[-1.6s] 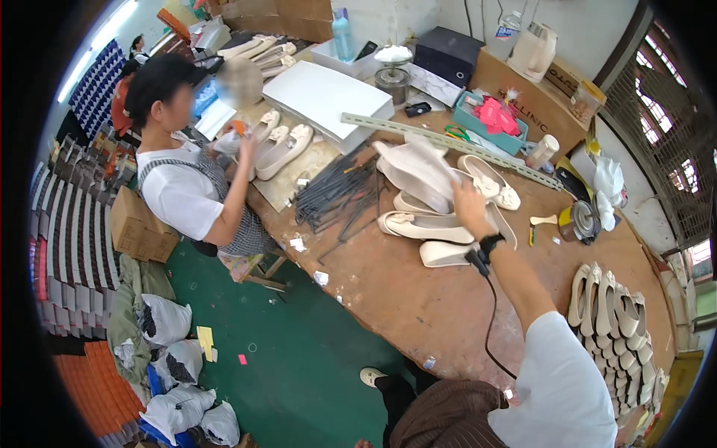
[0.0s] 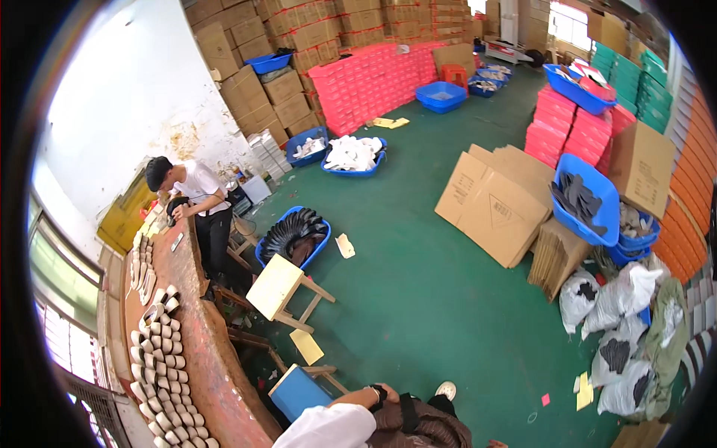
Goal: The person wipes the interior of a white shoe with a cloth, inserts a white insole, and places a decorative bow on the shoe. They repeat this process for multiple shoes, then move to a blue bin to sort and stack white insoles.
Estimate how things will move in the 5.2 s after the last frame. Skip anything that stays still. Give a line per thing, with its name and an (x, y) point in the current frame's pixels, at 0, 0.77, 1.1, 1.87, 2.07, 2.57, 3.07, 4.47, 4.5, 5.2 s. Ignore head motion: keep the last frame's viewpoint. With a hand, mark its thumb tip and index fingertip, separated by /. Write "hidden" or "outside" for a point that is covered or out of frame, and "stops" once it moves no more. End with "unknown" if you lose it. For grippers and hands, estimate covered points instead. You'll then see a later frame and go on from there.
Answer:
left hand: (393, 401)/(393, 400) (393, 367)/(387, 368) (393, 388)/(395, 387) (360, 260)/(362, 264) (357, 262)/(357, 267) (323, 211)/(325, 214) (322, 183)/(325, 186) (346, 187)/(344, 193) (346, 186)/(343, 192) (345, 181)/(344, 187)
right hand: (490, 445)/(486, 444) (487, 282)/(483, 282) (483, 269)/(479, 270) (431, 195)/(429, 198) (421, 188)/(420, 191) (427, 171)/(425, 173) (403, 146)/(404, 149) (396, 150)/(396, 154) (396, 150)/(397, 154) (376, 141)/(378, 143)

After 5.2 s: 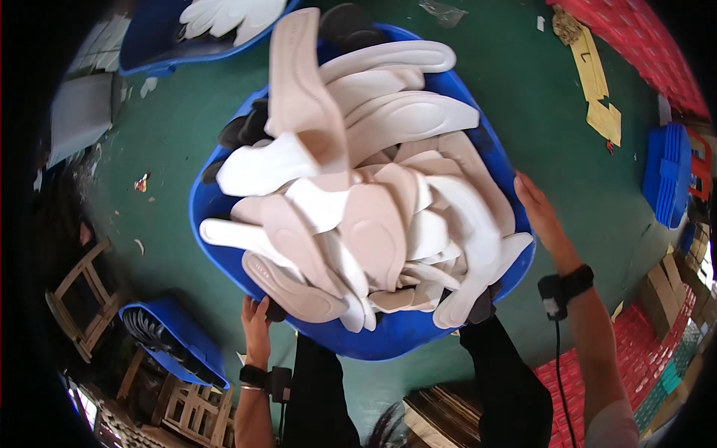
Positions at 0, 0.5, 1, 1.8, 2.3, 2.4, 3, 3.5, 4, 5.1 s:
blue plastic bin: (362, 199) (356, 266) outside outside outside (226, 447) (200, 411) (196, 420) stops
large bunch of white and beige insoles: (358, 193) (325, 256) outside outside outside outside (191, 414) (186, 427) stops
left hand: (265, 298)/(259, 288) (271, 381)/(266, 363) outside outside outside outside outside/(232, 442) (207, 447)/(199, 442) (185, 433)/(170, 420) (189, 441)/(175, 428)
right hand: (517, 179)/(514, 170) (632, 160)/(616, 148) unknown

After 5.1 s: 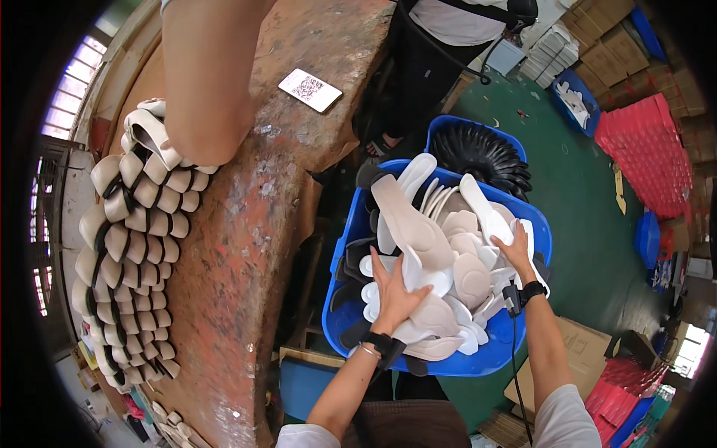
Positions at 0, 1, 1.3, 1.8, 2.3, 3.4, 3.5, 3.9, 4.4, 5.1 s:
large bunch of white and beige insoles: (443, 260) (454, 263) (453, 261) (450, 264) (451, 262) (452, 262) (448, 264) (452, 269) (532, 270) (209, 377)
left hand: (430, 289)/(401, 253) (456, 297)/(424, 259) (438, 288)/(407, 259) (436, 289)/(398, 254) (455, 307)/(432, 277) (441, 302)/(424, 270) (441, 302)/(424, 273) (441, 301)/(425, 277) (514, 347)/(496, 316) (267, 440)/(222, 378)
right hand: (490, 239)/(514, 220) (502, 248)/(507, 233) (510, 253)/(534, 248) (497, 259)/(529, 243) (508, 234)/(527, 221) (511, 241)/(526, 226) (516, 242)/(524, 229) (502, 291)/(510, 255) (567, 304)/(576, 284) outside

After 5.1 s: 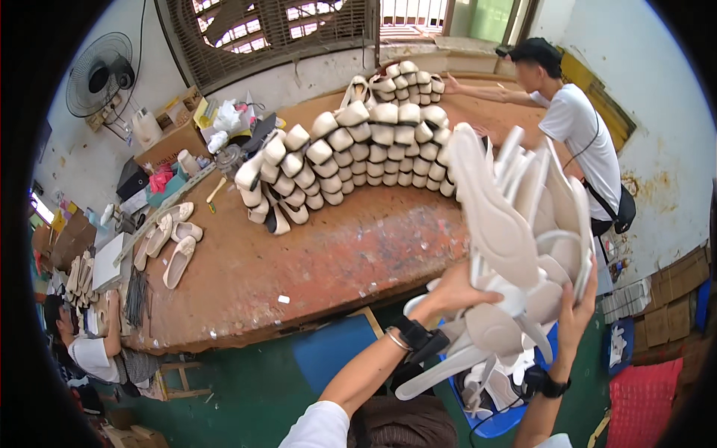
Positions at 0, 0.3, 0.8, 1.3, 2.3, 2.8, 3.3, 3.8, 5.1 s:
large bunch of white and beige insoles: (518, 252) (410, 180) (362, 201) (376, 209) stops
handful of white and beige insoles: (530, 319) (530, 319) (530, 319) (530, 319) (539, 318) (520, 348) (516, 371) (545, 382) (483, 343)
small bunch of white and beige insoles: hidden hidden hidden (505, 382) (505, 382) (505, 382) (505, 382) (505, 382) (462, 399)
left hand: (497, 299)/(490, 261) (400, 218)/(392, 192) (329, 225)/(304, 214) (335, 262)/(314, 245) (503, 315)/(508, 290) (475, 380)/(471, 372) (474, 394)/(476, 378) (494, 394)/(500, 377) (446, 350)/(441, 345)
right hand: (567, 284)/(591, 257) (462, 194)/(482, 164) (399, 237)/(406, 209) (474, 347)/(480, 341) (520, 347)/(525, 345) (507, 364)/(514, 362) (512, 390)/(518, 378) (528, 402)/(534, 398) (467, 397)/(461, 397)

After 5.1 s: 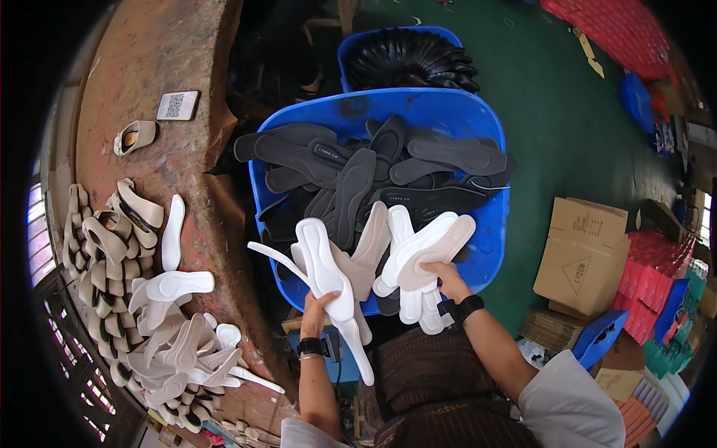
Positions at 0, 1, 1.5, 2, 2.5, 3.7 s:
blue plastic bin: (379, 202) (379, 202) (379, 202) (379, 202) (375, 196) (487, 216)
handful of white and beige insoles: (334, 274) (202, 388) (155, 370) (154, 385) (170, 361) (184, 326)
small bunch of white and beige insoles: (423, 263) (423, 268) (396, 263) (168, 284) (168, 275) (168, 275)
left hand: (337, 293)/(332, 283) (233, 408)/(232, 395) (171, 362)/(170, 364) (201, 348)/(179, 358) (229, 330)/(204, 325) (389, 366)/(363, 362)
right hand: (423, 262)/(423, 258) (433, 281)/(427, 270) (421, 266)/(417, 244) (192, 288)/(201, 262) (373, 286)/(377, 282) (512, 288)/(504, 279)

